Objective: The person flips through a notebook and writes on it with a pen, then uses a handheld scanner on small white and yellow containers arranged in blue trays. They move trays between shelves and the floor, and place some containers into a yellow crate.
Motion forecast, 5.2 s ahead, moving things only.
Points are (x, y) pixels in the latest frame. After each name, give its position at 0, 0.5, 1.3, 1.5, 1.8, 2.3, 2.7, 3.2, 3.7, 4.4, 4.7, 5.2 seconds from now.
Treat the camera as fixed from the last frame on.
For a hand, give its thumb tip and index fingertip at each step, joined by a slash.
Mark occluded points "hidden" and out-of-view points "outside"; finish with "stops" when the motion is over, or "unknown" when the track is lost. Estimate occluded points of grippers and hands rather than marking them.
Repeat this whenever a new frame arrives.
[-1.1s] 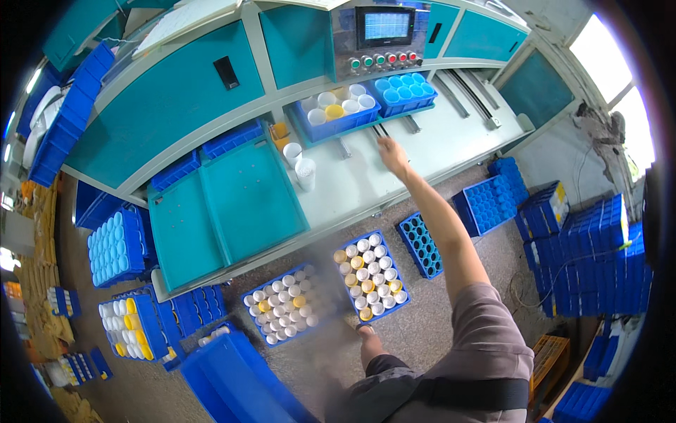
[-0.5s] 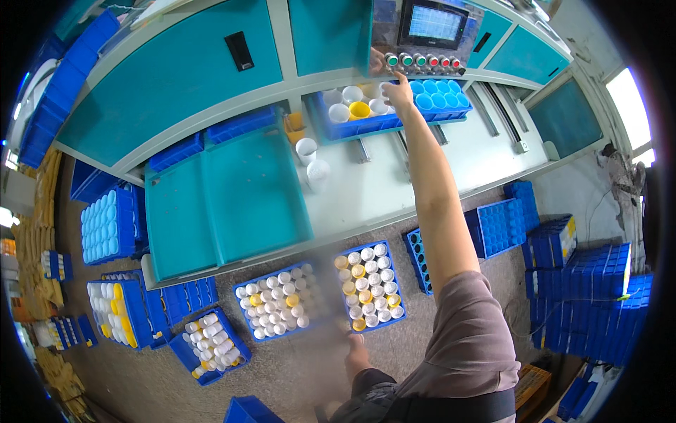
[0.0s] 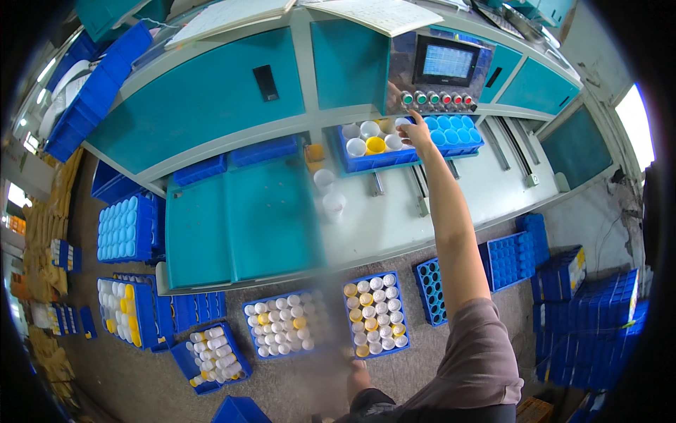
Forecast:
empty blue plastic bin: hidden hidden hidden hidden (307, 380) outside outside hidden hidden hidden hidden hidden
right hand: (400, 127)/(409, 110) (405, 124)/(419, 108) (360, 233)/(361, 230) (344, 339)/(345, 335) (363, 385)/(358, 380) outside outside outside outside (571, 399)/(572, 395) (620, 331)/(622, 330) unknown

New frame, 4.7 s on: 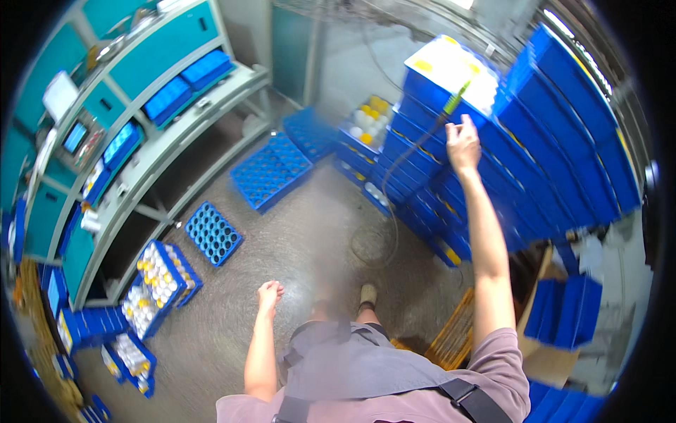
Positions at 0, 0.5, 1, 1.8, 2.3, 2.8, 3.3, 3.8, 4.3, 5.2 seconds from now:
green air blow gun: (454, 102) (487, 112) (452, 268) (448, 266) (367, 307) (351, 339) (409, 271) (402, 272) (383, 313) (309, 355)
blue crate of white and yellow cups: (451, 78) (451, 78) (451, 84) (421, 111) (309, 297) (319, 316) (339, 314) (343, 321) (339, 326) (289, 337)
left hand: (278, 283)/(279, 283) (337, 192)/(337, 193) (437, 78)/(426, 83) (369, 161)/(368, 161) (284, 321)/(274, 325) (299, 341)/(278, 342) (312, 355)/(310, 361) (323, 364)/(322, 369) (323, 358)/(306, 362) (276, 347)/(254, 349)
right hand: (450, 126)/(463, 122) (478, 108)/(480, 101) (447, 274)/(450, 270) (443, 272)/(441, 273) (374, 313)/(380, 296) (358, 341)/(367, 327) (407, 275)/(415, 263) (400, 276)/(404, 261) (384, 317)/(384, 297) (319, 357)/(330, 340)

